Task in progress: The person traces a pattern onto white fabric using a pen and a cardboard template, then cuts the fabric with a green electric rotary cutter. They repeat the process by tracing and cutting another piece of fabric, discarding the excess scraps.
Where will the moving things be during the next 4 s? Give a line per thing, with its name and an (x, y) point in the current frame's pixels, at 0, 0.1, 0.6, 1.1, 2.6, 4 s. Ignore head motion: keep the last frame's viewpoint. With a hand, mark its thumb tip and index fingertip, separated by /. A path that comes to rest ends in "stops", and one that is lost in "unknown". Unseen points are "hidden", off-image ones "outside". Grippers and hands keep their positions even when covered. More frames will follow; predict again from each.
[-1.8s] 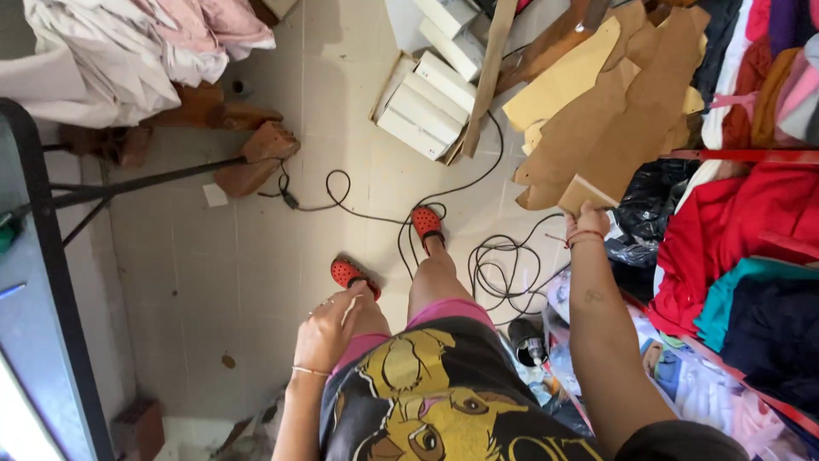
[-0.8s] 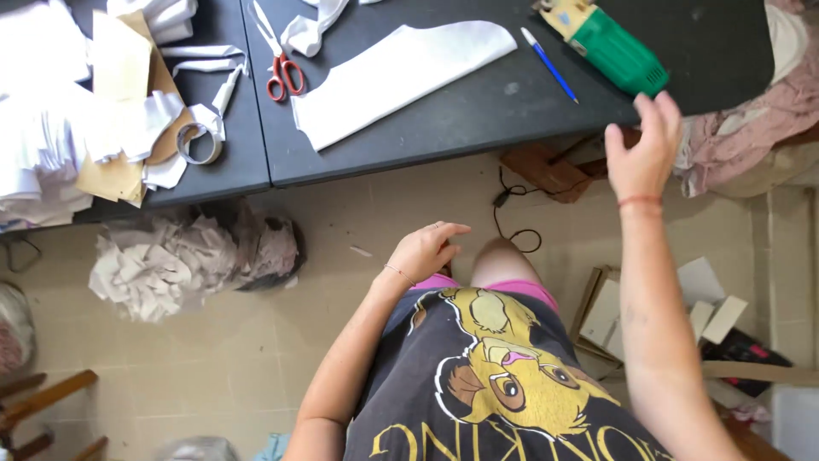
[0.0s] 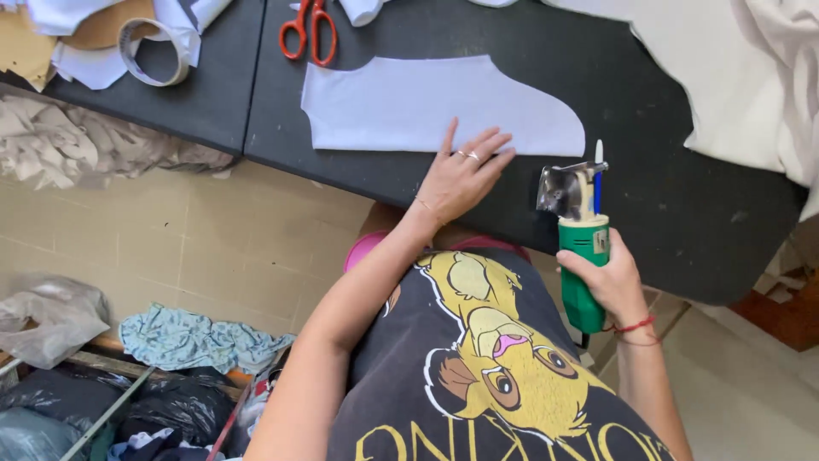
green electric rotary cutter: (582, 250) (568, 237) (561, 213) (577, 188) (582, 225) (563, 208)
right hand: (555, 254)/(580, 234) (541, 244)/(577, 226) (525, 203)/(566, 200) (536, 189)/(579, 178) (544, 228)/(583, 213) (521, 202)/(559, 195)

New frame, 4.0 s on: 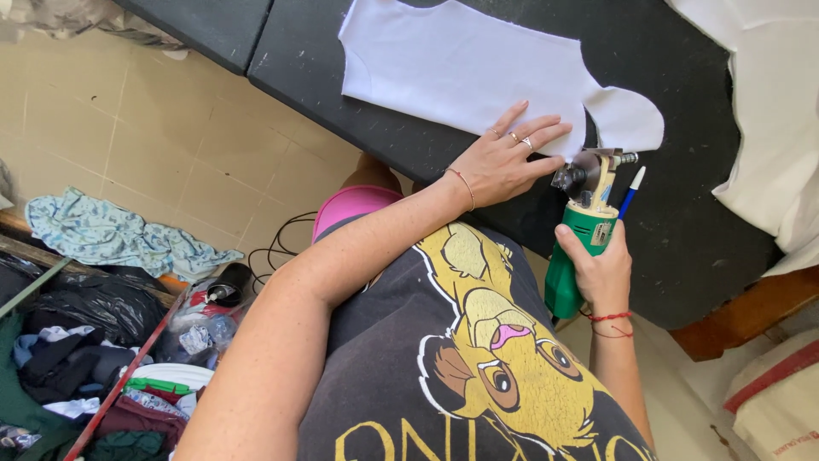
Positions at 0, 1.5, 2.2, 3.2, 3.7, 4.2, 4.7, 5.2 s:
green electric rotary cutter: (584, 233) (626, 186) (637, 172) (620, 135) (617, 97) (594, 223) (565, 209) (563, 195)
folded white fabric piece: (471, 72) (471, 72) (471, 72) (471, 72) (471, 72) (429, 102) (428, 118) (428, 118)
left hand: (539, 166)/(560, 161) (546, 166)/(554, 162) (540, 167)/(551, 162) (538, 168)/(549, 163) (538, 166)/(553, 161) (468, 204)/(469, 213) (483, 159)/(415, 79) (482, 159)/(417, 77)
right hand: (555, 226)/(590, 224) (597, 198)/(632, 180) (611, 191)/(646, 161) (588, 150)/(630, 132) (585, 111)/(627, 96) (569, 243)/(600, 213) (542, 231)/(579, 205) (539, 216)/(575, 186)

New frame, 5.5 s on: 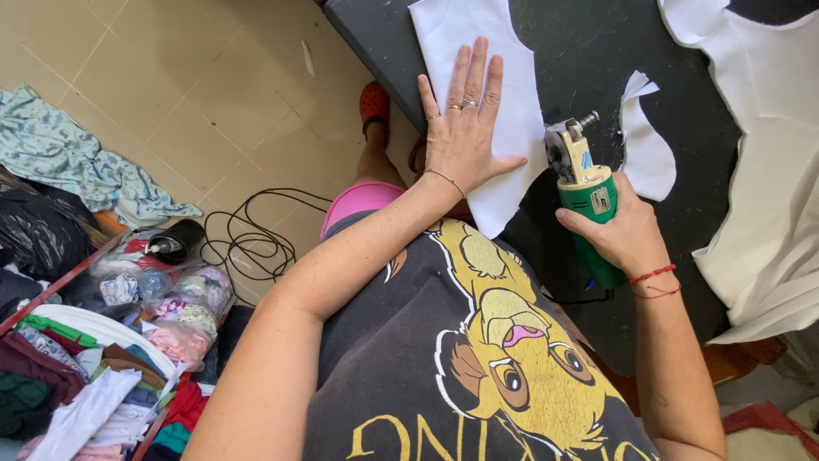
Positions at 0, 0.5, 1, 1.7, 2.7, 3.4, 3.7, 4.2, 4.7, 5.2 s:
green electric rotary cutter: (586, 199) (593, 218) (589, 194) (585, 164) (580, 112) (615, 89) (614, 79) (599, 74) (573, 83) (553, 67)
left hand: (525, 158)/(496, 58) (526, 156)/(496, 57) (532, 157)/(500, 55) (532, 160)/(501, 53) (529, 159)/(501, 55) (494, 63)/(491, 34) (498, 76)/outside stops
right hand: (561, 214)/(594, 190) (571, 233)/(603, 211) (565, 209)/(595, 180) (559, 182)/(595, 156) (550, 132)/(587, 111) (603, 125)/(630, 87) (605, 113)/(623, 62) (588, 109)/(614, 69) (550, 111)/(583, 82) (525, 89)/(561, 73)

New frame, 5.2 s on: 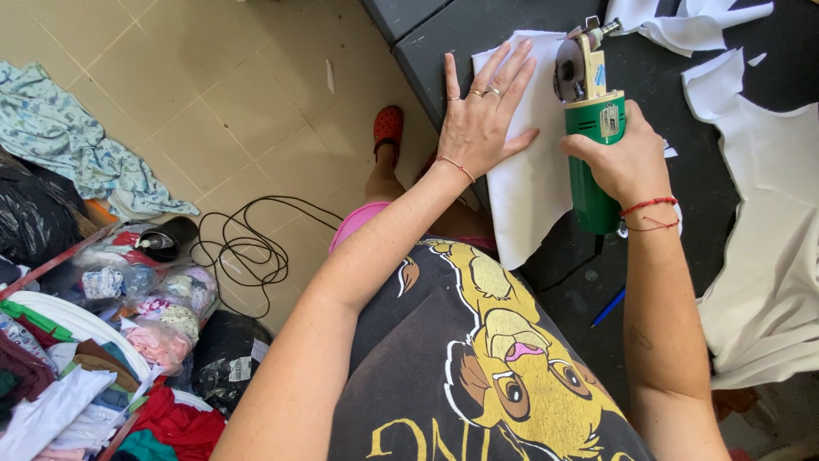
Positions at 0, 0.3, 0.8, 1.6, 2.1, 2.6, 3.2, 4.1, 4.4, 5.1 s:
green electric rotary cutter: (594, 125) (591, 113) (594, 100) (689, 267) (682, 322) (683, 337) (672, 346) (485, 241) (492, 235) (525, 206)
folded white fabric piece: (527, 147) (527, 147) (527, 147) (529, 151) (533, 145) (520, 142) (587, 182) (570, 168) stops
left hand: (537, 126)/(533, 56) (535, 127)/(537, 56) (533, 128)/(536, 56) (542, 139)/(569, 103) (635, 262)/(612, 263) (552, 231)/(568, 235) (603, 271)/(646, 234) (469, 149)/(483, 151) (466, 150)/(479, 150) (478, 144)/(472, 150)
right hand: (567, 141)/(599, 132) (565, 129)/(596, 122) (567, 115)/(596, 105) (653, 270)/(693, 255) (655, 325)/(676, 307) (663, 337)/(689, 324) (653, 342)/(697, 331) (458, 230)/(493, 243) (463, 224)/(500, 237) (495, 210)/(536, 200)

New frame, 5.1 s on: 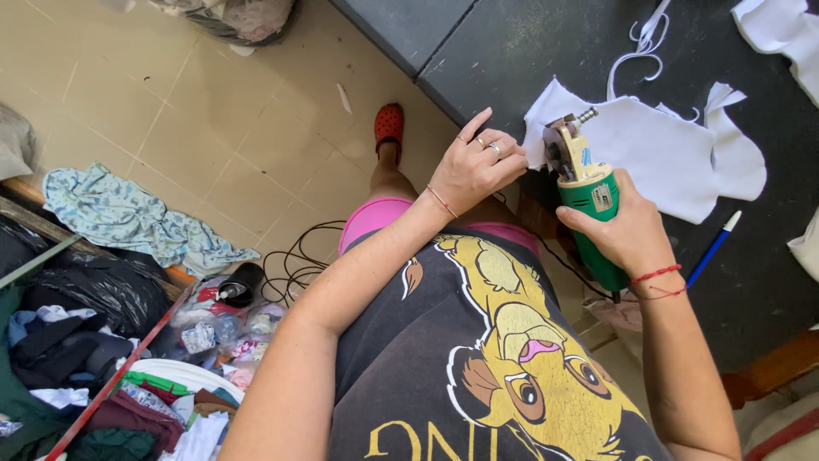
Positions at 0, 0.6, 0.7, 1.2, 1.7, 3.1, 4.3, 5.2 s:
green electric rotary cutter: (587, 199) (589, 191) (578, 210) (538, 205) (544, 183) (559, 145) (657, 217) (646, 215)
left hand: (526, 153)/(520, 160) (502, 131)/(502, 143) (495, 124)/(495, 135) (503, 120)/(507, 129) (499, 122)/(502, 136) (495, 120)/(496, 135) (593, 155)/(603, 130) (584, 114)/(568, 121)
right hand: (557, 211)/(597, 188) (559, 210)/(591, 180) (547, 225)/(580, 204) (506, 204)/(534, 219) (512, 175)/(537, 200) (532, 138)/(554, 169) (594, 211)/(618, 197) (586, 218)/(615, 198)

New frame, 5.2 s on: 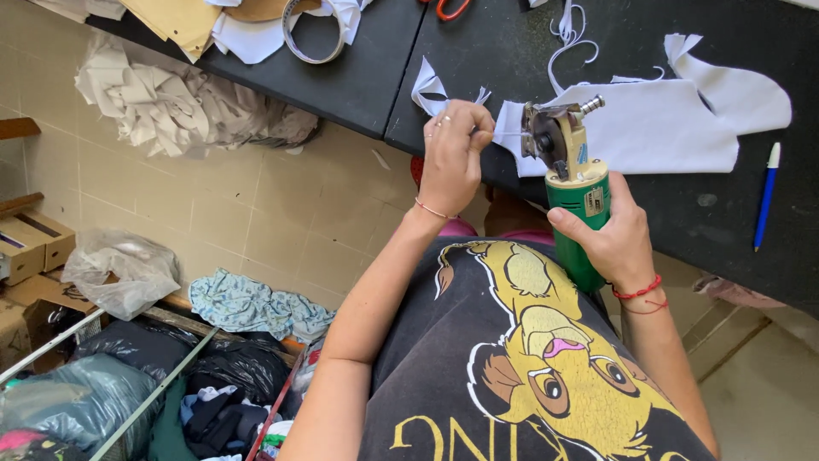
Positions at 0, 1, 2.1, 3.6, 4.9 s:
green electric rotary cutter: (576, 195) (627, 195) outside outside hidden
white fabric scraps: (740, 92) (740, 92) (715, 103) outside (133, 93)
left hand: (493, 128)/(487, 137) (481, 121)/(441, 60) (703, 115)/(726, 53) outside (120, 88)/(115, 95)
right hand: (549, 209)/(583, 181) (591, 226)/(641, 190) (780, 247)/outside outside (187, 115)/(179, 112)

